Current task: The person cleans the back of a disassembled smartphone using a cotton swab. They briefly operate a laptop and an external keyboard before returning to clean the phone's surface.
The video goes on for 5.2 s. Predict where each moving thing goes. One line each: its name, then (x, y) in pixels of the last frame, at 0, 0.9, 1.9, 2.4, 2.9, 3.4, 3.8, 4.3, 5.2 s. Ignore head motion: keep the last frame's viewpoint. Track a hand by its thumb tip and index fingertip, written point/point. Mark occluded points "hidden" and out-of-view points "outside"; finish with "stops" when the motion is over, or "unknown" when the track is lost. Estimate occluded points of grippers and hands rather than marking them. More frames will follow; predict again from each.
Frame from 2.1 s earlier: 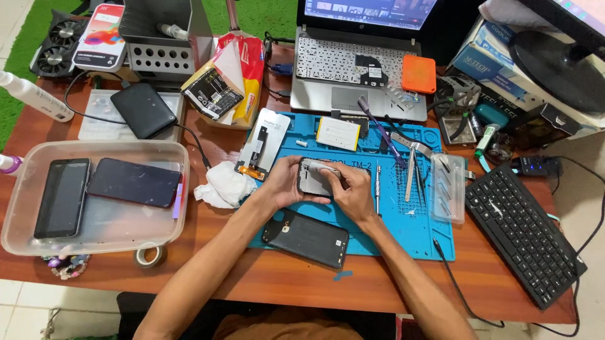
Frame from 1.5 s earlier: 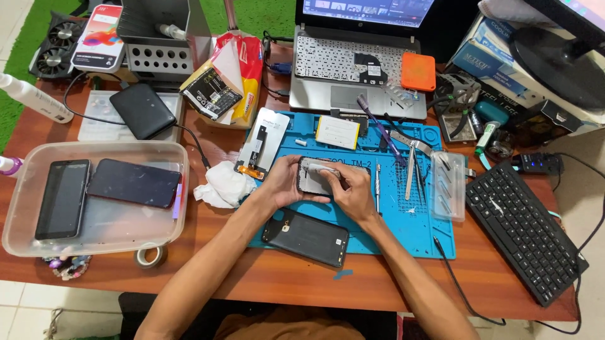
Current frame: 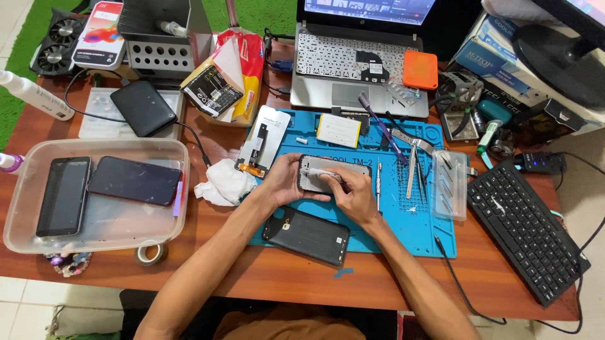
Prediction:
small glue tube: (322, 174) (323, 178) (324, 183) (323, 185) (323, 183) (323, 183) (325, 185) (327, 185) (330, 186)
right hand: (324, 173)/(316, 171) (324, 177)/(316, 177) (323, 182)/(315, 181) (323, 184)/(316, 183) (324, 182)/(315, 178) (322, 184)/(315, 181) (323, 185)/(317, 181) (326, 186)/(319, 182) (328, 184)/(321, 182)

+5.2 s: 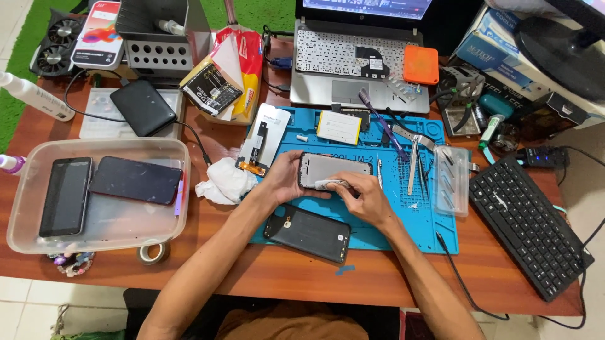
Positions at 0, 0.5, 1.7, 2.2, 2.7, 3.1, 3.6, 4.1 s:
small glue tube: (331, 183) (334, 183) (376, 148) (358, 155) (345, 169) (340, 172) stops
right hand: (329, 182)/(322, 179) (331, 182)/(325, 179) (374, 154)/(372, 144) (355, 161)/(355, 150) (343, 171)/(340, 164) (338, 171)/(336, 166) stops

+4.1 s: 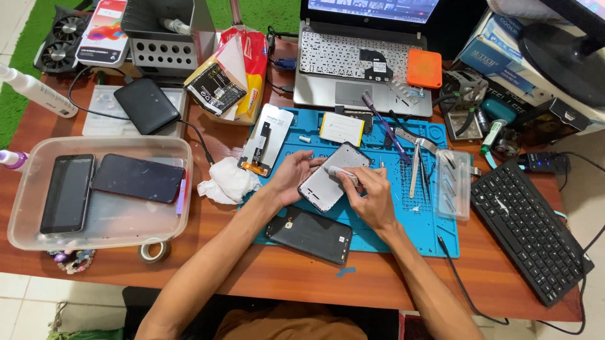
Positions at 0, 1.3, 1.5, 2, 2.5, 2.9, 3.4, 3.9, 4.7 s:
small glue tube: (342, 174) (338, 177) (337, 178) (336, 179) (334, 181) (328, 189) stops
right hand: (341, 173)/(337, 168) (336, 178)/(333, 174) (336, 180)/(332, 176) (335, 179)/(331, 175) (333, 181)/(329, 178) (325, 191)/(322, 186) (319, 192)/(322, 196) (320, 192)/(318, 192) (322, 190)/(326, 195)

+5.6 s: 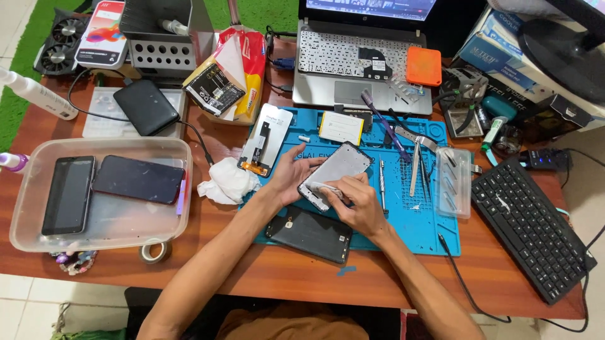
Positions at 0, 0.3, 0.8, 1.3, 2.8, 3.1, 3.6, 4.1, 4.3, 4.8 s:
small glue tube: (327, 188) (327, 187) (329, 185) (331, 184) (336, 179) (337, 177) (341, 175) stops
right hand: (322, 189)/(323, 192) (325, 188)/(320, 185) (327, 187)/(322, 183) (327, 185)/(324, 182) (333, 179)/(331, 180) (335, 177)/(332, 176) (338, 173)/(336, 172) stops

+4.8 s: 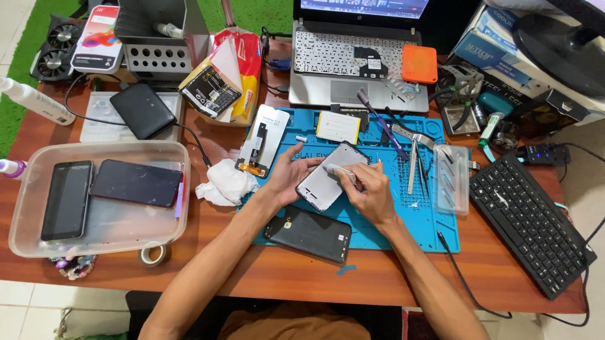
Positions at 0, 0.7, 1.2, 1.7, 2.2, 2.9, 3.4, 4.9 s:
small glue tube: (341, 172) (344, 170) (363, 158) (353, 164) (352, 164) (351, 165) (349, 168) (344, 176)
right hand: (338, 171)/(336, 170) (341, 167)/(339, 167) (362, 155)/(358, 158) (349, 163)/(351, 163) (347, 164)/(349, 163) (347, 164)/(347, 164) (345, 166)/(346, 167) (339, 174)/(337, 172)

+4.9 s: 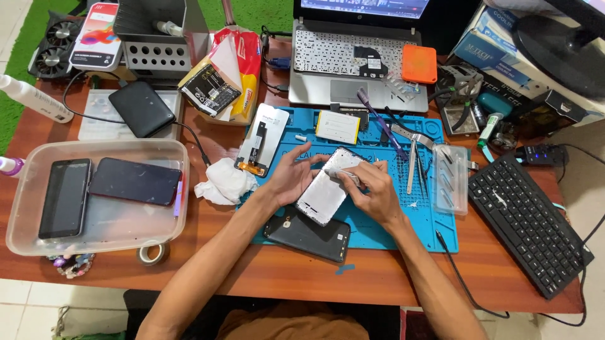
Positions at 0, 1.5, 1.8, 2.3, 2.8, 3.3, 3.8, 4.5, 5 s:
small glue tube: (343, 176) (347, 171) (359, 159) (353, 161) (350, 161) stops
right hand: (339, 173)/(337, 172) (343, 169)/(343, 167) (355, 160)/(355, 153) (349, 162)/(349, 154) (346, 162)/(346, 156) (345, 163)/(344, 157) (345, 164)/(345, 159) stops

